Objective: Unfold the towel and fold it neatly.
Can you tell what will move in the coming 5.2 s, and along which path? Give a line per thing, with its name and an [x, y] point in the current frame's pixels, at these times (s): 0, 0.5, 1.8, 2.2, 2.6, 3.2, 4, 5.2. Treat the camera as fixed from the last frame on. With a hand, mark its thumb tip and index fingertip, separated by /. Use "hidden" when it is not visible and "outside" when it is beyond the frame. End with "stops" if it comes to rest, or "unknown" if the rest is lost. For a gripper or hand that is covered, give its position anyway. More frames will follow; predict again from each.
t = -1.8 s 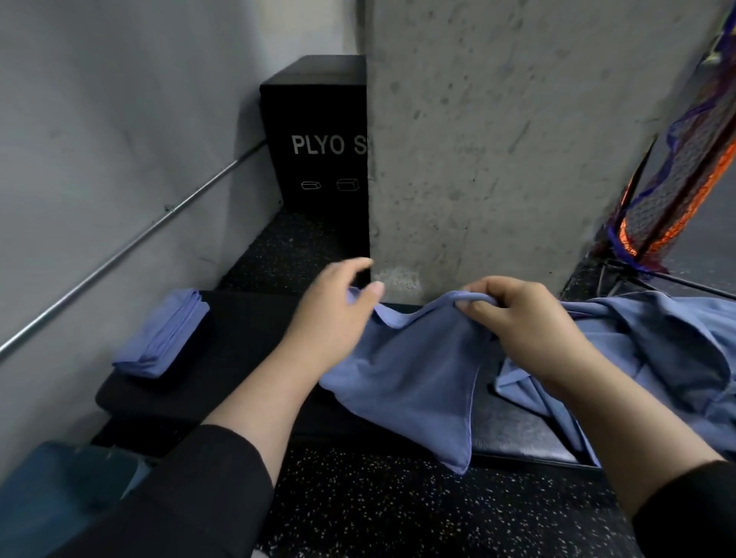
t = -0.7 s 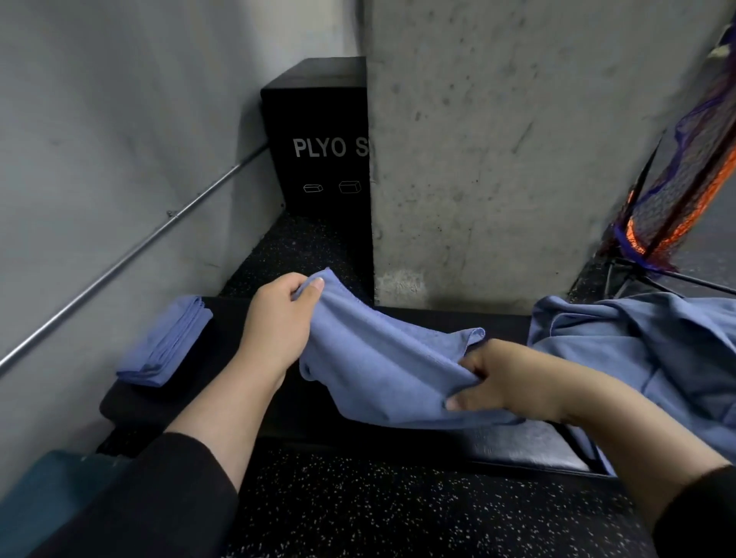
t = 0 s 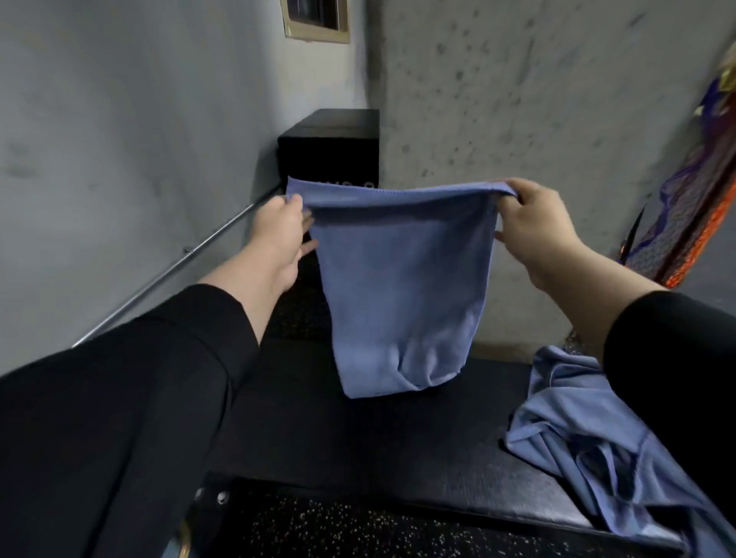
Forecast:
blue microfiber towel: [403, 282] [413, 251] [402, 415] [392, 400] [389, 407] [404, 454] [404, 438] [407, 444]
left hand: [298, 199]/[313, 199] [283, 176]/[301, 177] [297, 386]/[309, 397] [307, 387]/[308, 403] [284, 391]/[279, 412] [310, 463]/[305, 472] [333, 395]/[329, 414] [339, 381]/[335, 397]
right hand: [501, 194]/[475, 195] [562, 183]/[542, 190] [494, 403]/[507, 436] [470, 432]/[483, 453] [466, 433]/[487, 457] [483, 461]/[507, 489] [469, 401]/[482, 428] [464, 394]/[479, 420]

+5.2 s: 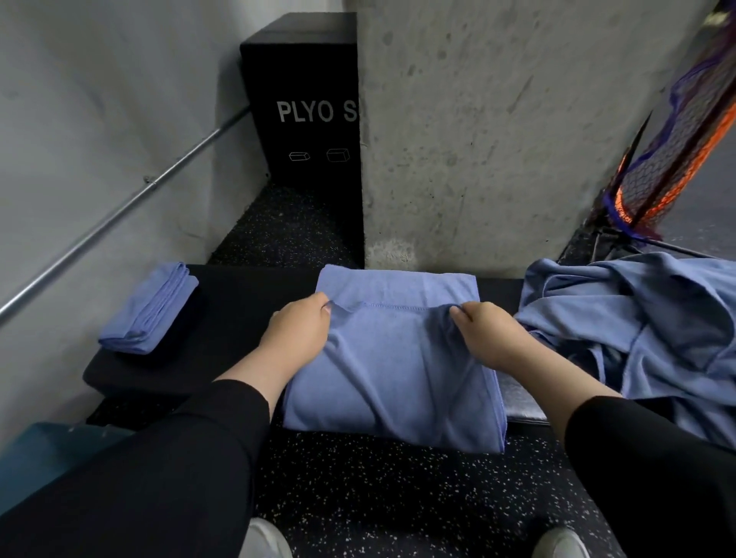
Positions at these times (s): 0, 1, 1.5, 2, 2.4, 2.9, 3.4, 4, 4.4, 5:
blue microfiber towel: [396, 359] [392, 364] [390, 369] [389, 369] [390, 371] [385, 360] [379, 356] [357, 403] [327, 412] [295, 400]
left hand: [322, 302]/[320, 318] [315, 303]/[314, 320] [285, 292]/[287, 311] [307, 295]/[308, 282] [319, 301]/[325, 296] [303, 278]/[297, 290] [271, 246]/[258, 269] [279, 330]/[262, 336] [247, 345]/[239, 348] [276, 290]/[300, 285]
right hand: [455, 307]/[469, 332] [454, 293]/[461, 318] [470, 286]/[478, 309] [458, 291]/[468, 290] [450, 309]/[452, 302] [468, 292]/[472, 286] [504, 270]/[524, 274] [451, 362]/[456, 361] [400, 375]/[390, 383] [337, 363]/[344, 317]

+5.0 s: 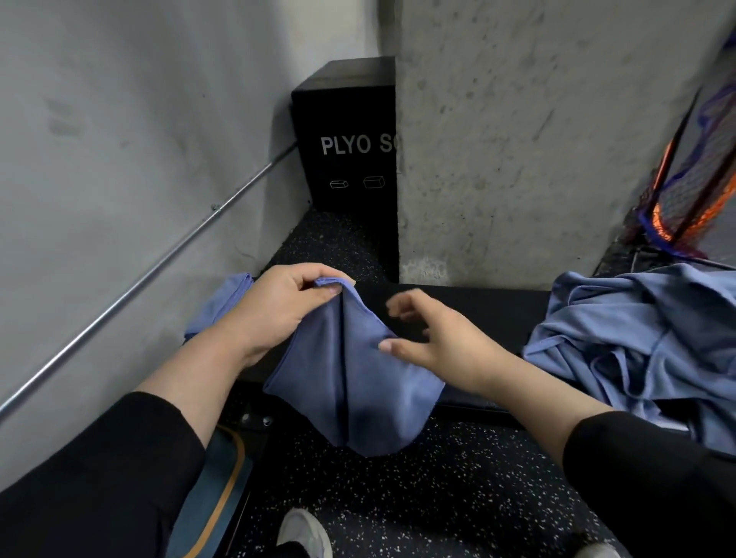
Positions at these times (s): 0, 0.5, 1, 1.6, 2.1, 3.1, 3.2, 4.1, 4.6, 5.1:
blue microfiber towel: [351, 374] [371, 374] [372, 377] [373, 359] [384, 357] [363, 335] [371, 333] [348, 325] [344, 319] [337, 330]
left hand: [337, 288]/[356, 283] [362, 288]/[378, 285] [371, 285]/[377, 286] [361, 271]/[370, 272] [356, 259]/[363, 258] [336, 242]/[339, 241] [327, 235]/[329, 234] [295, 218]/[301, 218] [308, 215]/[315, 218] [306, 233]/[312, 235]
right hand: [383, 348]/[388, 313] [385, 295]/[387, 308] [382, 294]/[380, 309] [403, 313]/[403, 316] [382, 280]/[387, 300] [440, 305]/[431, 307] [449, 300]/[434, 299] [450, 329]/[422, 330] [394, 344]/[396, 308] [363, 335]/[364, 328]

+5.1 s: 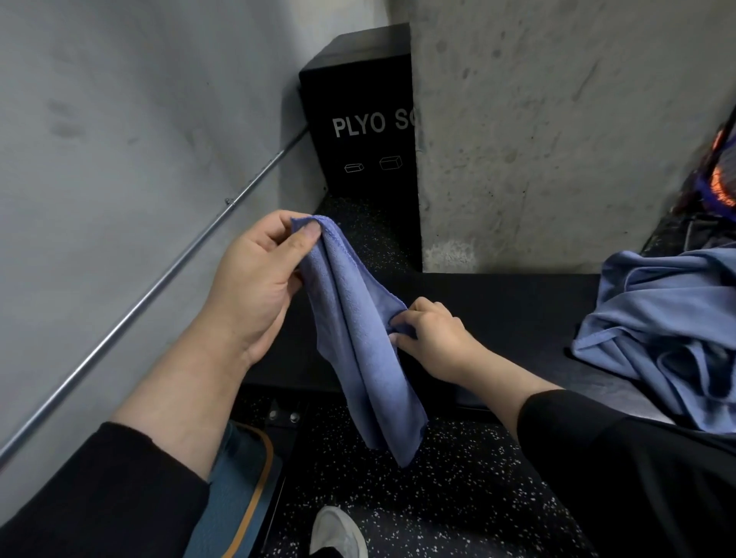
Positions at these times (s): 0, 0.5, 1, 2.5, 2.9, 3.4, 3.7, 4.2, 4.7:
blue microfiber towel: [360, 334] [341, 347] [329, 356] [442, 306] [460, 336] [459, 335] [458, 338] [460, 379] [457, 363]
left hand: [318, 229]/[325, 230] [284, 251]/[293, 251] [262, 264]/[270, 271] [333, 190]/[337, 188] [422, 377]/[422, 339] [415, 400]/[412, 358] [374, 401]/[392, 360] [362, 372]/[338, 383] [362, 319]/[352, 335]
right hand: [389, 335]/[390, 326] [382, 339]/[387, 341] [379, 334]/[384, 341] [585, 157]/[571, 147] [486, 383]/[483, 347] [510, 427]/[504, 386] [552, 420]/[543, 393] [563, 363]/[564, 379] [543, 316]/[549, 327]

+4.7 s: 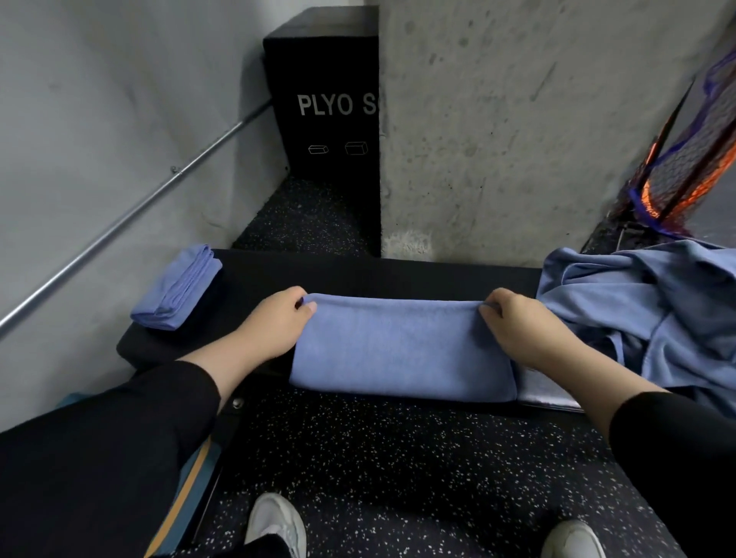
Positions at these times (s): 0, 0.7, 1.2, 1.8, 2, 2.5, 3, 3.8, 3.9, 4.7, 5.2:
blue microfiber towel: [403, 347] [400, 344] [403, 333] [411, 328] [411, 325] [414, 319] [416, 340] [411, 331] [411, 330] [415, 326] [416, 320]
left hand: [310, 300]/[298, 316] [351, 346]/[362, 337] [373, 342]/[364, 344] [383, 329]/[395, 318] [382, 382]/[386, 344] [397, 378]/[389, 383] [391, 331]/[393, 325] [379, 285]/[381, 265] [394, 312]/[400, 288] [402, 363]/[401, 327] [390, 305]/[385, 294]
right hand: [487, 304]/[491, 315] [447, 337]/[444, 334] [449, 358]/[458, 352] [463, 425]/[440, 386] [474, 404]/[454, 385] [461, 362]/[462, 362] [452, 328]/[450, 339] [435, 296]/[440, 283] [426, 321]/[420, 308] [452, 341]/[450, 337] [445, 314]/[451, 294]

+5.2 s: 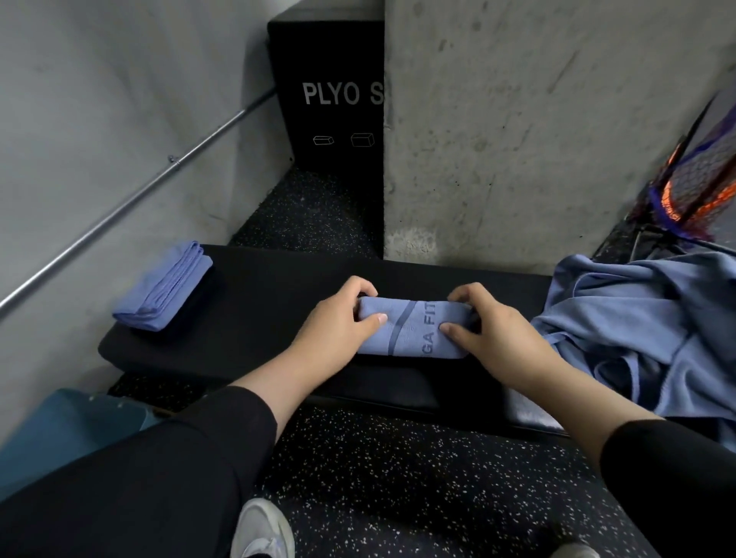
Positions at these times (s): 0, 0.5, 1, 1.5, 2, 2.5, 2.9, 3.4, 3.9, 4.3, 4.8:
blue microfiber towel: [414, 328] [412, 325] [366, 305] [263, 286] [218, 292] [212, 286] stops
blue microfiber towel: hidden hidden hidden hidden hidden hidden hidden outside outside outside [516, 376]
left hand: [385, 314]/[379, 302] [395, 351]/[382, 295] [343, 320]/[333, 298] [224, 307]/[222, 304] [185, 316]/[170, 317] [170, 302]/[176, 324] [242, 254]/[258, 278] [546, 263]/[549, 285] [656, 295]/[653, 314] [573, 242]/[603, 279] [408, 233]/[433, 247]
right hand: [444, 326]/[451, 304] [434, 352]/[433, 304] [394, 267]/[393, 272] [270, 262]/[280, 259] [228, 265]/[235, 266] [219, 239]/[250, 238] [309, 266]/[306, 278] [647, 326]/[648, 303] outside [571, 288]/[584, 313] [472, 274]/[472, 237]

